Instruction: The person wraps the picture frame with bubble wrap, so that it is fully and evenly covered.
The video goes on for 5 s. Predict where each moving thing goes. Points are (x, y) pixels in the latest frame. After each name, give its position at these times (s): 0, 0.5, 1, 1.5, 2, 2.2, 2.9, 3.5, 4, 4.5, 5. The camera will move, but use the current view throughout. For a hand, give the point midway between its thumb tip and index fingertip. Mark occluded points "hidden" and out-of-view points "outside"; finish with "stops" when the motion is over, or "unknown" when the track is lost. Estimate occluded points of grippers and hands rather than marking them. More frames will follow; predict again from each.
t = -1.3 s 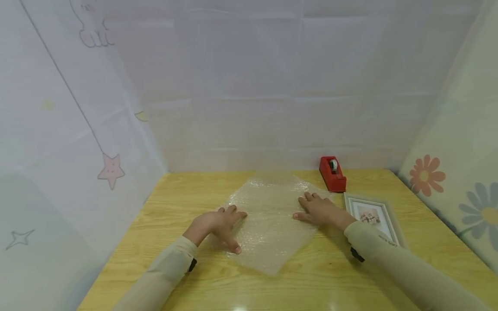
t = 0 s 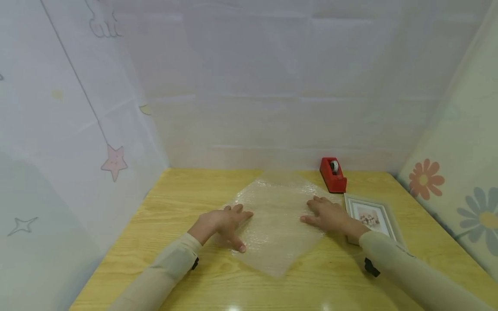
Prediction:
left hand: (242, 232) (243, 232) (244, 231) (243, 231) (243, 231) (244, 232) (243, 230) (244, 231) (243, 233) (244, 224) (290, 207)
right hand: (298, 211) (300, 211) (300, 211) (298, 213) (300, 212) (300, 213) (299, 212) (300, 211) (308, 209) (355, 209) (386, 216)

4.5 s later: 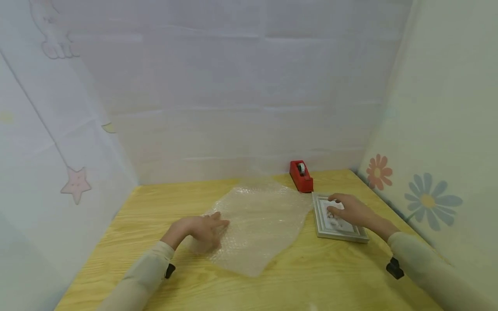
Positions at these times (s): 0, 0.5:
left hand: (218, 231) (262, 209)
right hand: (320, 205) (347, 208)

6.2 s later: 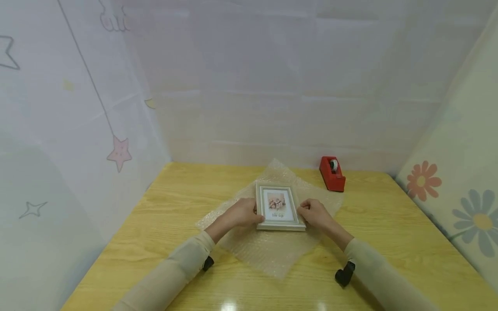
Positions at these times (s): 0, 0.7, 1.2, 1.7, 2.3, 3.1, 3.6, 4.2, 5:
clear bubble wrap sheet: (275, 218) (275, 218) (275, 218) (275, 218) (275, 218) (273, 214) (273, 213) (273, 210) (273, 206)
left hand: (255, 218) (249, 215) (249, 215) (254, 205) (254, 206) (252, 206) (252, 206) (252, 206) (251, 200)
right hand: (293, 210) (291, 206) (291, 207) (295, 205) (298, 228) (286, 244) (283, 241) (283, 233) (282, 223)

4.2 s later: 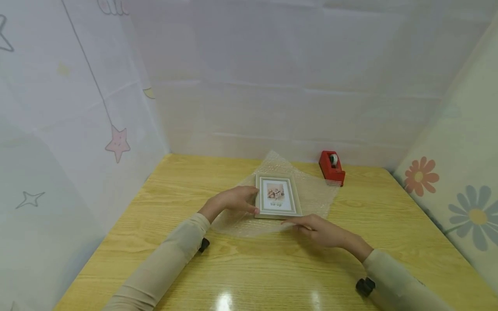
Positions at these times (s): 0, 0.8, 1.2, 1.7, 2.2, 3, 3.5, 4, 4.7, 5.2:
left hand: (252, 200) (251, 194) (252, 191) (252, 187) (253, 183) (262, 184) (271, 205) (276, 202) stops
right hand: (283, 226) (283, 216) (282, 210) (283, 206) (284, 199) (284, 197) (284, 199) (283, 199) (282, 200) (279, 180)

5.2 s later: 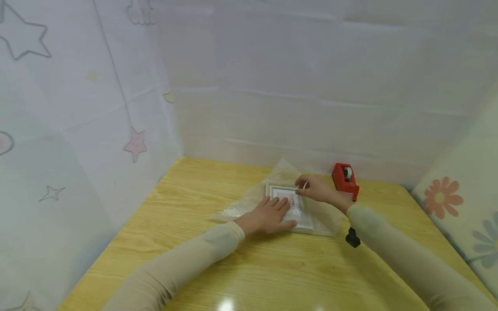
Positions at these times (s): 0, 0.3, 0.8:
right hand: (289, 189) (287, 176) (283, 167)

